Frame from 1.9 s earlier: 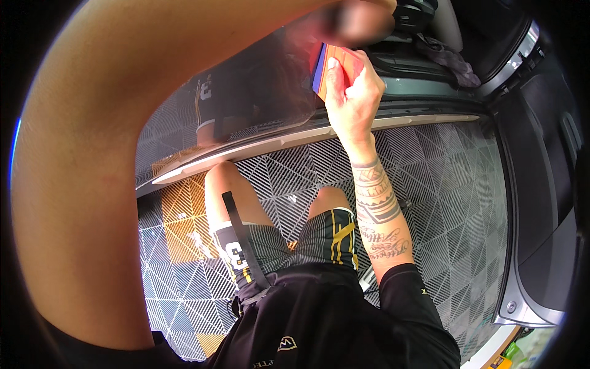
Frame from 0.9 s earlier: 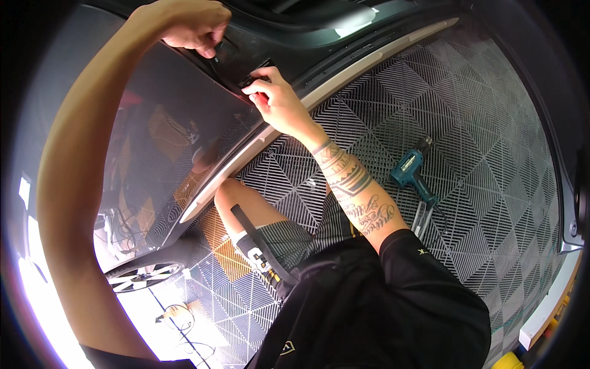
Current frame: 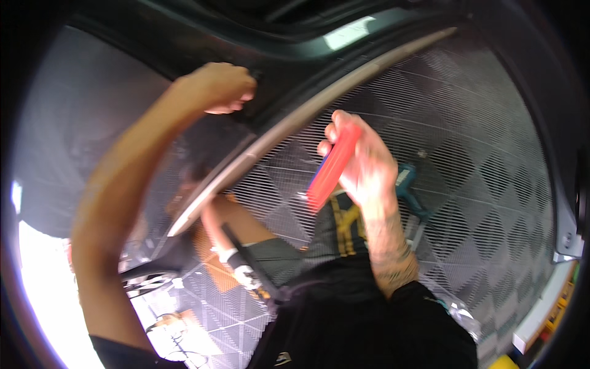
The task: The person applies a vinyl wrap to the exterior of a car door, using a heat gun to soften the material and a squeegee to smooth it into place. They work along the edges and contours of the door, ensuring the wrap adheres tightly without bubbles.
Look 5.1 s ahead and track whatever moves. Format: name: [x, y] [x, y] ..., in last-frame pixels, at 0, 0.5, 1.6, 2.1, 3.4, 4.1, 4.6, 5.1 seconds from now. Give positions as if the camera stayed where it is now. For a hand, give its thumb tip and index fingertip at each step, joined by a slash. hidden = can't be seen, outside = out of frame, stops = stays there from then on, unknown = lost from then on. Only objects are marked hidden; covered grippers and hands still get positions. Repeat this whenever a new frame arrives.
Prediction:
red squeegee with blue felt edge: [333, 168] [362, 353] stops
teal Makita heat gun: [406, 180] [406, 180] [393, 163] [354, 165] [417, 180] [355, 171] [349, 165] [397, 170]
left hand: [228, 108]/[226, 101] [213, 103]/[214, 101] [235, 113]/[224, 101] [238, 102]/[232, 91] [230, 114]/[226, 104] [233, 109]/[228, 103] stops
right hand: [363, 143]/[341, 126] [422, 163]/[427, 143] [420, 197]/[378, 179] [389, 219]/[331, 184] [426, 214]/[401, 194] [386, 227]/[336, 200] [378, 213]/[331, 195] [399, 188]/[407, 174]

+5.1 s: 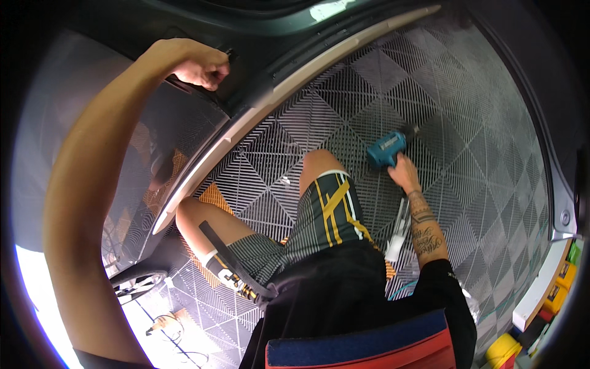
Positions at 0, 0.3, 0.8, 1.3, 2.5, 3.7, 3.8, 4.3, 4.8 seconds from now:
red squeegee with blue felt edge: [360, 348] [360, 348] [271, 144] [217, 151] [212, 137] [214, 96] [226, 111] [237, 97] [226, 94]
right hand: [391, 168]/[399, 154] [435, 203]/[436, 150] [255, 155]/[249, 140] [205, 157]/[202, 131] [202, 142]/[206, 117] [219, 105]/[219, 101] [237, 116]/[228, 108] [226, 99]/[224, 93] [223, 102]/[226, 97]

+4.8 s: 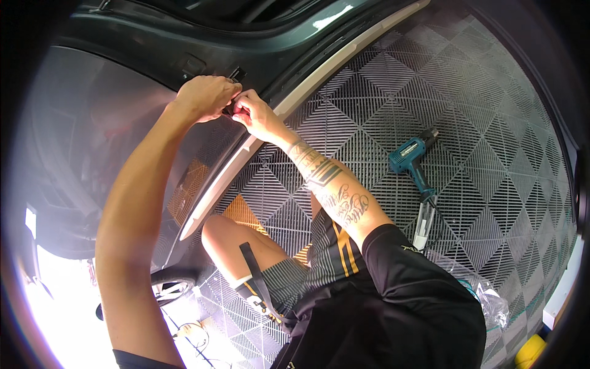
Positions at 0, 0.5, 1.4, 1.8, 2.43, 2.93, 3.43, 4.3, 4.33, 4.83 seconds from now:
red squeegee with blue felt edge: [240, 110] [231, 104] [242, 112] [277, 140] [313, 333] [282, 325] stops
teal Makita heat gun: [408, 154] [408, 154] [408, 154] [408, 154] [408, 154] [408, 154] [385, 160] [334, 170] [332, 169] [323, 167]
left hand: [224, 101]/[225, 96] [232, 113]/[227, 106] [233, 112]/[242, 119] [224, 110]/[235, 120] [245, 116]/[241, 108] [235, 109]/[229, 106] [233, 114]/[227, 108] [233, 106]/[229, 97] stops
right hand: [236, 117]/[238, 112] [236, 108]/[233, 104] [247, 120]/[243, 116] [288, 127]/[282, 114] outside/[335, 362] [409, 177]/[420, 167] [383, 182]/[364, 170] [350, 205]/[308, 184] [349, 203]/[307, 183] [337, 201]/[298, 183]

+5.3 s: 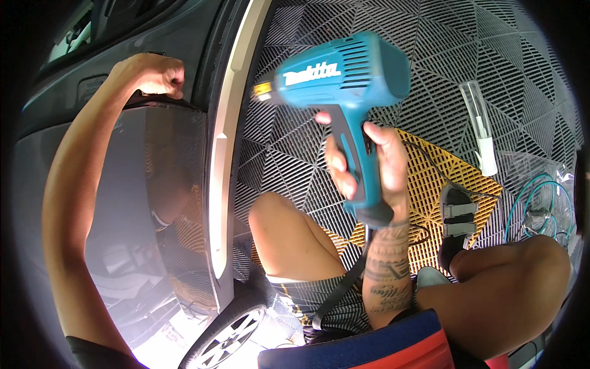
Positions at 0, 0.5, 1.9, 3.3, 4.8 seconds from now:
red squeegee with blue felt edge: [360, 351] [360, 351] [360, 351] [214, 152] [190, 137]
teal Makita heat gun: [336, 77] [376, 78] stops
left hand: [176, 95]/[167, 92] [174, 98]/[162, 96] [186, 104]/[173, 103] [194, 103]/[188, 105] [180, 101]/[179, 106]
right hand: [368, 118]/[317, 116] [331, 104]/[334, 84] [252, 81]/[245, 79] [213, 134]/[209, 118] [193, 132]/[178, 124]

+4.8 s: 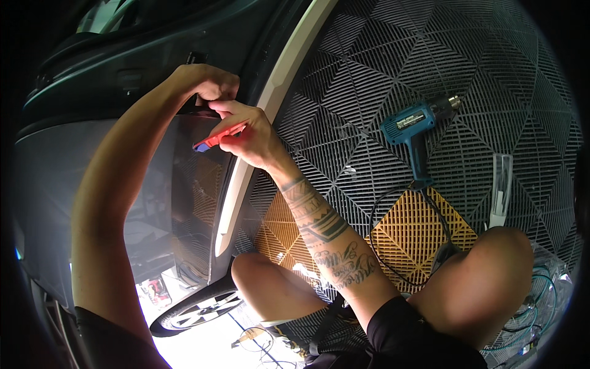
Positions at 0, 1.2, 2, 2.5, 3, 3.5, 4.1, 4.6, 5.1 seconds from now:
red squeegee with blue felt edge: [220, 137] [242, 58] [221, 139] [208, 122] [200, 105] [233, 100] [195, 96] [214, 91] [249, 108]
left hand: [217, 102]/[215, 107] [202, 103]/[195, 100] [200, 96]/[195, 94] [201, 96]/[198, 89] [195, 94]/[195, 90] [195, 99]/[197, 89] [192, 98]/[192, 87] [203, 99]/[194, 86] [206, 94]/[199, 88]
right hand: [221, 145]/[208, 136] [239, 60]/[233, 49] [229, 140]/[217, 131] [217, 122]/[206, 115] [217, 108]/[206, 106] [238, 111]/[244, 104] [207, 107]/[205, 99] [228, 107]/[233, 103] [255, 117]/[264, 112]

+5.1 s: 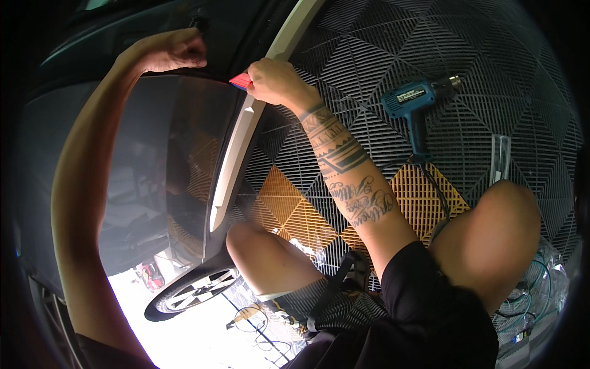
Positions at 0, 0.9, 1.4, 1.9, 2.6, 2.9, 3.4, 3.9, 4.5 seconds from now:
red squeegee with blue felt edge: [242, 81] [252, 54] [272, 106] [399, 307] [374, 347] stops
teal Makita heat gun: [411, 99] [411, 99] [411, 99] [411, 99] [409, 100] [405, 94] [398, 95] [394, 98] [310, 97]
left hand: [201, 63]/[193, 58] [196, 75]/[199, 70] [220, 87]/[219, 79] [234, 76]/[222, 67] [232, 82]/[228, 69] [228, 77]/[218, 70] [223, 71]/[223, 59] [222, 86]/[219, 82] [239, 72]/[228, 55]
right hand: [250, 87]/[259, 83] [254, 63]/[248, 43] [271, 94]/[265, 82] [506, 306]/[486, 285] [411, 124]/[428, 119] [403, 122]/[421, 111] [396, 126]/[406, 116] [398, 130]/[374, 134] [346, 129]/[290, 129]

